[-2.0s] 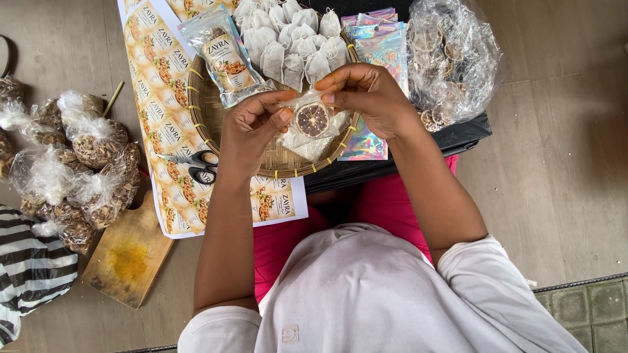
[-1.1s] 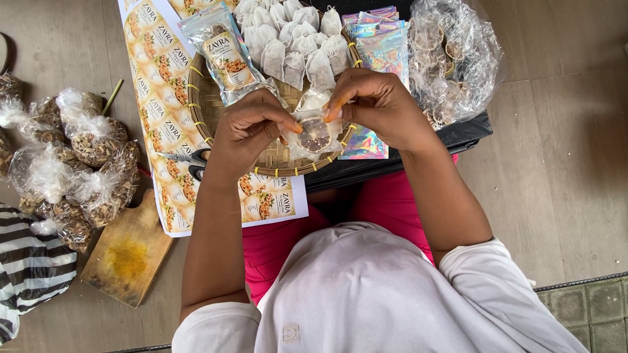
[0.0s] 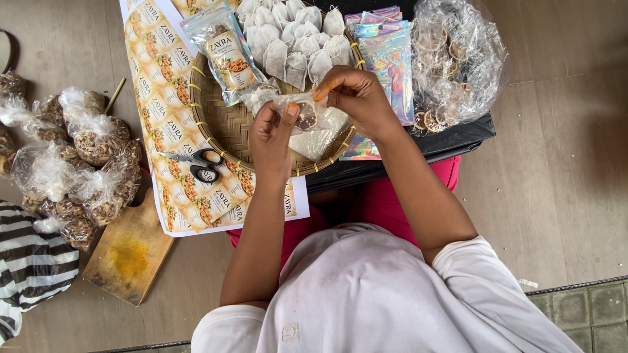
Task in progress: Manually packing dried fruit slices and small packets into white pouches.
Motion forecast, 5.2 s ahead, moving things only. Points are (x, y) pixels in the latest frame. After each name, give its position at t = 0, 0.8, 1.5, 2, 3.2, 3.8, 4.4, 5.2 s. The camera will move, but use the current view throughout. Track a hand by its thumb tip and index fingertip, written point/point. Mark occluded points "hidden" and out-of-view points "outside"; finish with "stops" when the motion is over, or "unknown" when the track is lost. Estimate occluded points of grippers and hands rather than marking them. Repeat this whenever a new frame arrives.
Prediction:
filled clear sachet with citrus slice and tea bag: (301, 114) (299, 108) (308, 92) (304, 95) (295, 97) (292, 99) (291, 105) (310, 103)
left hand: (293, 107)/(294, 104) (278, 107)/(291, 109) (306, 98)/(300, 96) (282, 96)/(288, 98) (277, 102)/(278, 101) (259, 93)/(268, 103) (255, 96)/(263, 101) (290, 113)/(289, 114)
right hand: (317, 96)/(317, 94) (308, 96)/(310, 97) (326, 82)/(325, 82) (325, 89)/(323, 83) (312, 95)/(314, 89) (312, 98)/(314, 94) (313, 101)/(314, 100) (329, 80)/(330, 86)

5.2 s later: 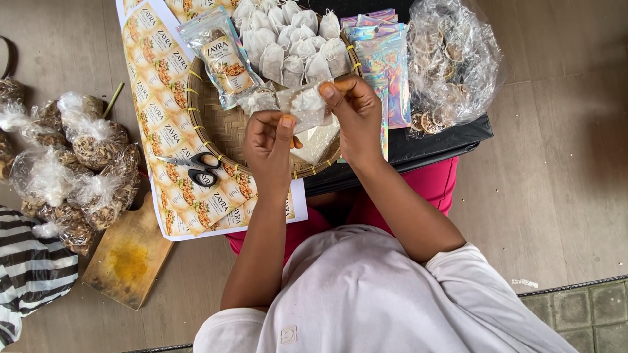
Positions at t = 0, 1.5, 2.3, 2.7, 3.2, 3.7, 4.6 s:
filled clear sachet with citrus slice and tea bag: (307, 108) (293, 109) (233, 110) (237, 111) (236, 112) (229, 104) (223, 101)
filled clear sachet with citrus slice and tea bag: (258, 101) (258, 101) (258, 101) (258, 101) (258, 101) (258, 101) (274, 80)
left hand: (287, 118)/(286, 118) (270, 117)/(269, 108) (210, 108)/(207, 90) (212, 112)/(203, 84) (253, 113)/(219, 81) (244, 115)/(203, 67) (239, 106)/(205, 78)
right hand: (325, 84)/(326, 90) (309, 103)/(318, 68) (339, 101)/(334, 103) (325, 117)/(332, 110) (324, 115)/(329, 111) (321, 118)/(330, 104) (284, 82)/(271, 68)

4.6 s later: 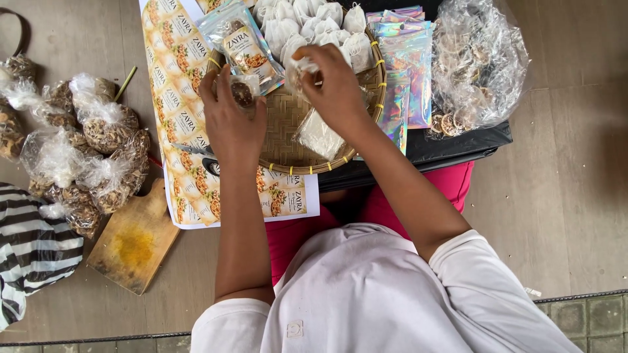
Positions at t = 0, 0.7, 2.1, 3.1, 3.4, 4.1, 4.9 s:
filled clear sachet with citrus slice and tea bag: (242, 92) (262, 100) (258, 95) stops
filled clear sachet with citrus slice and tea bag: (300, 73) (283, 76) stops
stack of empty translucent sachets: (324, 130) (324, 130) (327, 116) (313, 87) (316, 64) (327, 89) (329, 93)
left hand: (259, 97)/(225, 67) (278, 108)/(264, 82) (294, 132)/(301, 112) (318, 111)/(305, 95) (315, 95)/(314, 83) (319, 112)/(322, 99) (316, 106)/(317, 96)
right hand: (307, 76)/(294, 61) (294, 114)/(296, 105) (350, 102)/(350, 84) (335, 90)/(332, 84) (343, 67)/(333, 60) (333, 94)/(338, 88) (345, 60)/(340, 64)

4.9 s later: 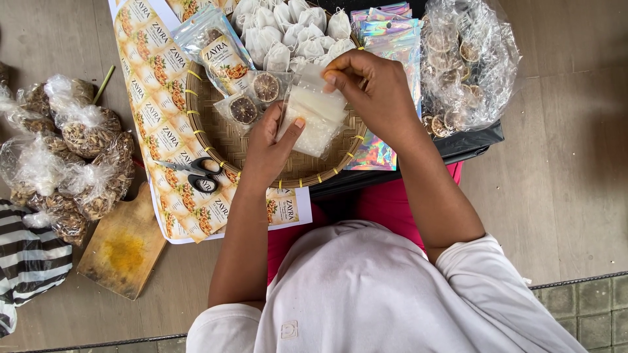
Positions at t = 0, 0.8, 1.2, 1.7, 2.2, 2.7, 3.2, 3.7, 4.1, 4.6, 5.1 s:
stack of empty translucent sachets: (313, 120) (315, 123) (315, 135) (330, 138) (316, 147) stops
single translucent dotted sachet: (316, 86) (312, 103) (347, 66) (344, 75) (318, 102) (314, 91) (292, 110) (297, 106) (304, 111) (309, 95) (276, 92)
left hand: (302, 120)/(303, 108) (308, 100)/(293, 91) (322, 109)/(313, 100) (330, 114)/(319, 106) (319, 118)/(318, 112) (294, 112)/(291, 114) (294, 116)/(298, 126) (297, 116)/(302, 122) (305, 119)/(288, 79) (308, 122)/(310, 114) (285, 113)/(285, 104)
right hand: (330, 73)/(325, 77) (321, 90)/(322, 85) (373, 41)/(378, 38) (362, 51)/(364, 50) (328, 81)/(330, 88) (342, 85)/(337, 60) (310, 121)/(322, 117) (306, 126)/(314, 121) (326, 112)/(327, 106) (315, 111)/(320, 108) (359, 46)/(355, 28)

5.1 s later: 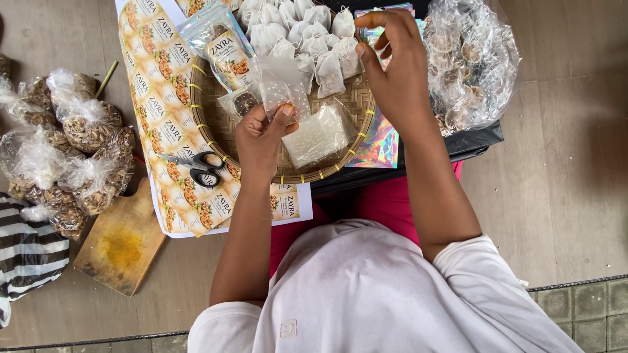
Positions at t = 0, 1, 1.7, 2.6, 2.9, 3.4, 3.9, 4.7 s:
single translucent dotted sachet: (281, 88) (295, 89) (306, 91) (300, 92) (295, 92) (296, 99) (300, 100) (303, 100)
small white tea bag: (329, 75) (338, 66) (330, 68) (304, 95) (296, 101) (295, 105) (294, 111) (301, 108)
left hand: (288, 109)/(289, 100) (300, 111)/(300, 104) (306, 112)/(307, 113) (304, 113)/(301, 100) (298, 110)/(300, 101) (298, 110)/(295, 98) (303, 112)/(301, 101) (305, 113)/(304, 101)
right hand: (364, 44)/(360, 27) (347, 54)/(348, 48) (320, 68)/(326, 54) (307, 88)/(312, 78) (315, 94)/(299, 88) (313, 107)/(304, 98) (307, 114)/(311, 114) (315, 110)/(313, 88)

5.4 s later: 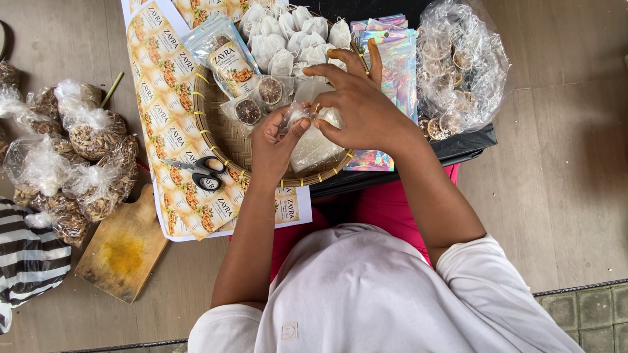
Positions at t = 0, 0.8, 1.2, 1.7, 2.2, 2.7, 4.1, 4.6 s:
single translucent dotted sachet: (304, 106) (299, 104) (310, 105) (317, 107) (310, 101) (315, 106) (306, 112) (310, 112)
small white tea bag: (298, 117) (299, 115) (309, 115) (313, 115) (308, 116) (315, 121) (308, 123) (309, 122)
dried citrus slice: hidden hidden hidden hidden hidden (470, 77) (351, 98) (323, 99)
left hand: (308, 119)/(307, 107) (302, 118)/(297, 104) (318, 120)/(307, 104) (321, 119)/(317, 105) (313, 118)/(308, 108) (318, 122)/(313, 107) (309, 125)/(304, 111) (312, 126)/(310, 113)
right hand: (315, 123)/(314, 116) (309, 117)/(312, 99) (321, 96)/(330, 96) (323, 119)/(329, 117) (330, 110)/(327, 92) (459, 84)/(466, 56) (357, 97)/(356, 81) (329, 97)/(330, 85)

